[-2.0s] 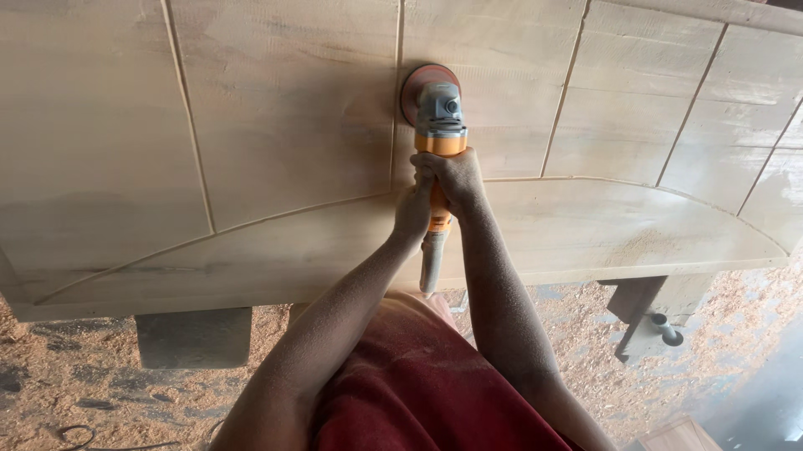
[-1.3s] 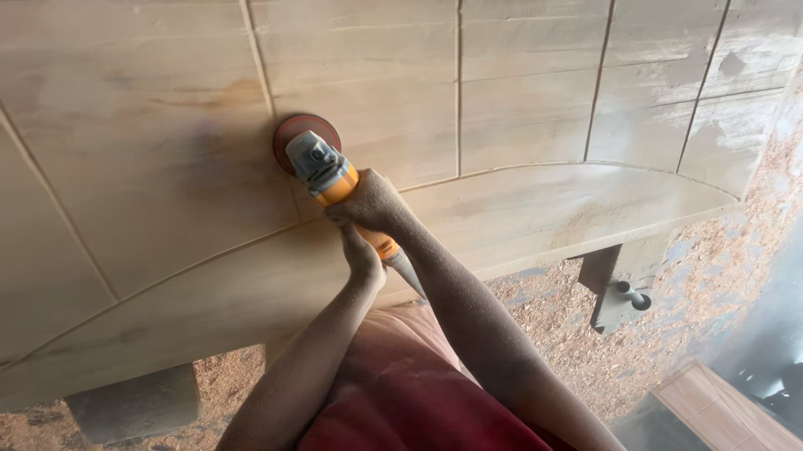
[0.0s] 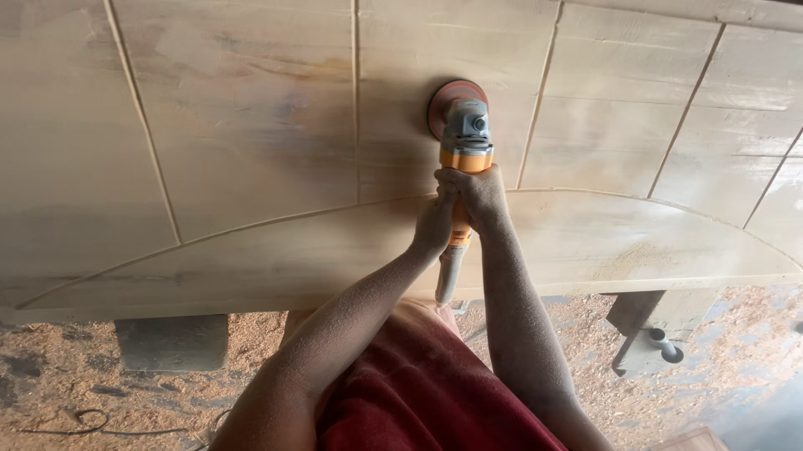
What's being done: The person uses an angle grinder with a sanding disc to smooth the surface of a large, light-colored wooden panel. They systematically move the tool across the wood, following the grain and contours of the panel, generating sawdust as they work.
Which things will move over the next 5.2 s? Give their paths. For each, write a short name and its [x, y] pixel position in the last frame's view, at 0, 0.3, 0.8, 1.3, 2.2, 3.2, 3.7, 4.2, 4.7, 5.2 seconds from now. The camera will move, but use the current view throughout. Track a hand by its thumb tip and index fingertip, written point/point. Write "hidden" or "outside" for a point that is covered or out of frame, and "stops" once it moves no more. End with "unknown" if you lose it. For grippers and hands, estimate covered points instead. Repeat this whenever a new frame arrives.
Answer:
orange and grey angle grinder with sanding disc: [465, 160] [409, 152] [361, 175] [518, 177] [436, 138] [614, 89] [510, 57] [426, 65] [524, 90] [601, 67]
left hand: [449, 185]/[464, 208] [394, 184]/[418, 193] [359, 208]/[370, 203] [509, 203]/[511, 212] [421, 169]/[444, 185] [591, 120]/[586, 154] [492, 89]/[510, 116] [414, 105]/[432, 112] [505, 123]/[520, 141] [573, 96]/[573, 137]
right hand: [441, 174]/[446, 171] [381, 167]/[393, 160] [349, 198]/[366, 188] [499, 187]/[506, 176] [410, 158]/[421, 153] [594, 103]/[591, 99] [488, 79]/[491, 77] [413, 94]/[427, 88] [507, 110]/[512, 101] [580, 79]/[577, 77]

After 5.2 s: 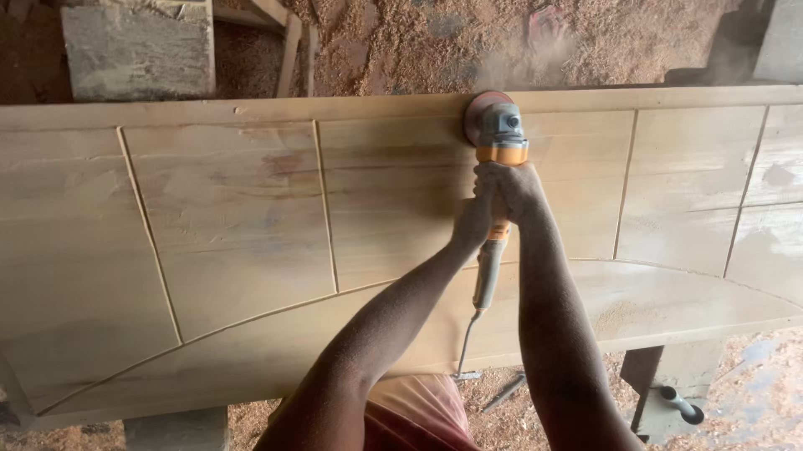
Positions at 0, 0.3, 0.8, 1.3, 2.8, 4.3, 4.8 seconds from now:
orange and grey angle grinder with sanding disc: [502, 155] [441, 139] [333, 166] [458, 196] [357, 200] [431, 204] [358, 206]
left hand: [487, 181]/[501, 214] [428, 169]/[453, 203] [325, 198]/[356, 197] [450, 219]/[472, 239] [353, 230]/[379, 236] [419, 227]/[440, 256] [352, 232]/[379, 243]
right hand: [482, 168]/[483, 166] [416, 157]/[421, 156] [313, 192]/[328, 184] [438, 214]/[444, 208] [340, 226]/[354, 220] [407, 217]/[413, 218] [331, 225]/[343, 219]

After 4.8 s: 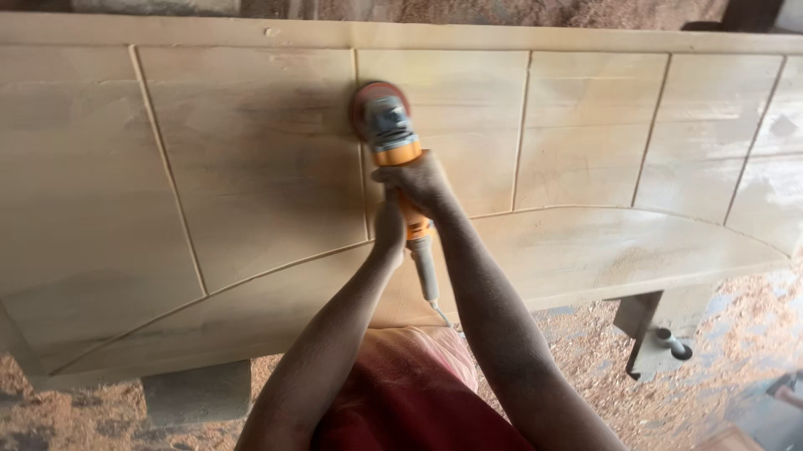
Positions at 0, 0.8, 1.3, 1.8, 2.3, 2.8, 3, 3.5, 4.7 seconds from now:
orange and grey angle grinder with sanding disc: [398, 154] [451, 167] [431, 163] [550, 155] [491, 144] [435, 158] [502, 172] [451, 160] [451, 200]
left hand: [389, 182]/[413, 192] [437, 194]/[447, 215] [421, 193]/[436, 197] [539, 178]/[548, 200] [479, 168]/[498, 190] [426, 189]/[452, 199] [491, 198]/[508, 216] [442, 188]/[465, 202] [440, 224]/[457, 244]
right hand: [376, 176]/[386, 169] [426, 181]/[430, 175] [416, 184]/[422, 175] [536, 168]/[537, 165] [476, 161]/[481, 160] [427, 181]/[435, 174] [489, 188]/[491, 185] [435, 182]/[442, 179] [431, 220]/[435, 212]

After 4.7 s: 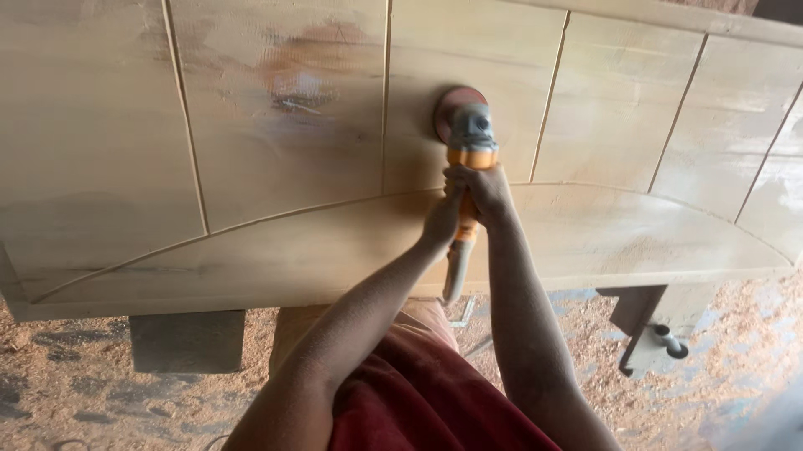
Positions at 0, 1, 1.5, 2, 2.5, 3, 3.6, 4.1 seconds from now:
orange and grey angle grinder with sanding disc: [472, 158] [515, 188] [491, 169] [443, 170] [345, 142] [278, 135] [479, 86] [407, 51]
left hand: [458, 183]/[471, 209] [499, 215]/[501, 236] [484, 196]/[493, 214] [429, 194]/[451, 214] [333, 169]/[366, 185] [281, 171]/[310, 169] [467, 114]/[473, 152] [392, 87]/[419, 129]
right hand: [451, 173]/[455, 167] [497, 197]/[498, 190] [476, 181]/[477, 176] [419, 185]/[425, 179] [316, 163]/[325, 159] [263, 164]/[282, 158] [457, 101]/[456, 98] [378, 73]/[383, 72]

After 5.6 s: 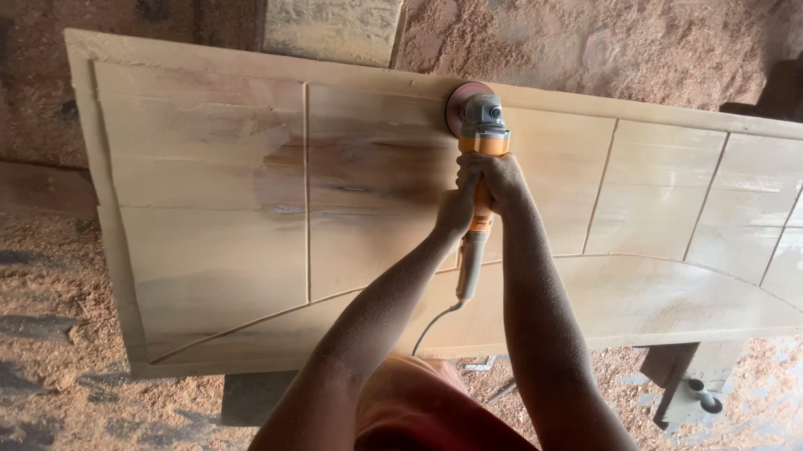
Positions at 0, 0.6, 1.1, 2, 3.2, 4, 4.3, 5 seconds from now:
orange and grey angle grinder with sanding disc: [483, 145] [400, 125] [405, 134] [436, 130] [437, 164] [315, 189] [411, 213] [440, 186]
left hand: [472, 168]/[484, 199] [386, 154]/[415, 178] [395, 165]/[415, 177] [423, 155]/[446, 187] [425, 188]/[445, 215] [314, 223]/[337, 220] [403, 237]/[424, 252] [427, 205]/[442, 237]
right hand: [464, 157]/[464, 156] [376, 144]/[383, 145] [388, 155]/[396, 152] [415, 144]/[416, 146] [415, 178]/[420, 176] [307, 214]/[324, 207] [390, 227]/[399, 223] [417, 194]/[420, 193]

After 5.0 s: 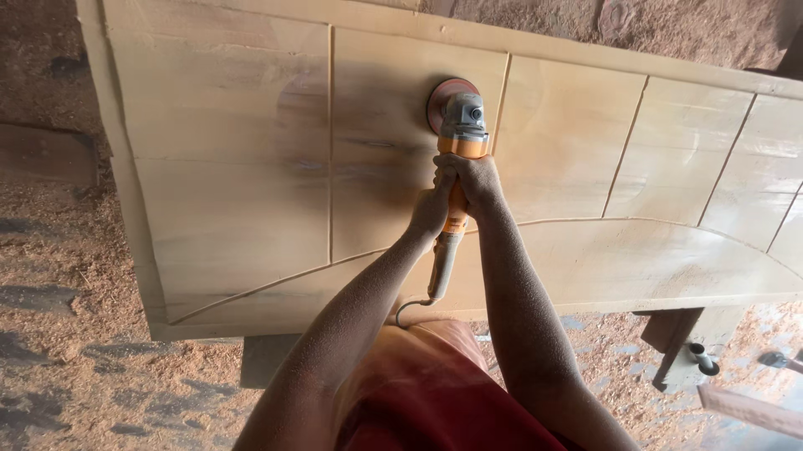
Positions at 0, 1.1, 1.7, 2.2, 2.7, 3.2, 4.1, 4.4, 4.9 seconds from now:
orange and grey angle grinder with sanding disc: [463, 147] [452, 177] [349, 188] [460, 194] [375, 207] [469, 202] [361, 212] [441, 233] [365, 220]
left hand: [448, 167]/[462, 201] [440, 197]/[454, 224] [355, 218]/[380, 219] [444, 215]/[456, 240] [377, 231]/[395, 235] [457, 224]/[469, 247] [357, 241]/[387, 244] [438, 254]/[455, 269] [366, 246]/[387, 250]
right hand: [439, 158]/[442, 155] [430, 188]/[435, 186] [340, 216]/[358, 204] [437, 205]/[442, 198] [358, 229]/[371, 220] [449, 218]/[451, 213] [363, 236]/[375, 226] [423, 254]/[432, 246] [353, 246]/[367, 236]

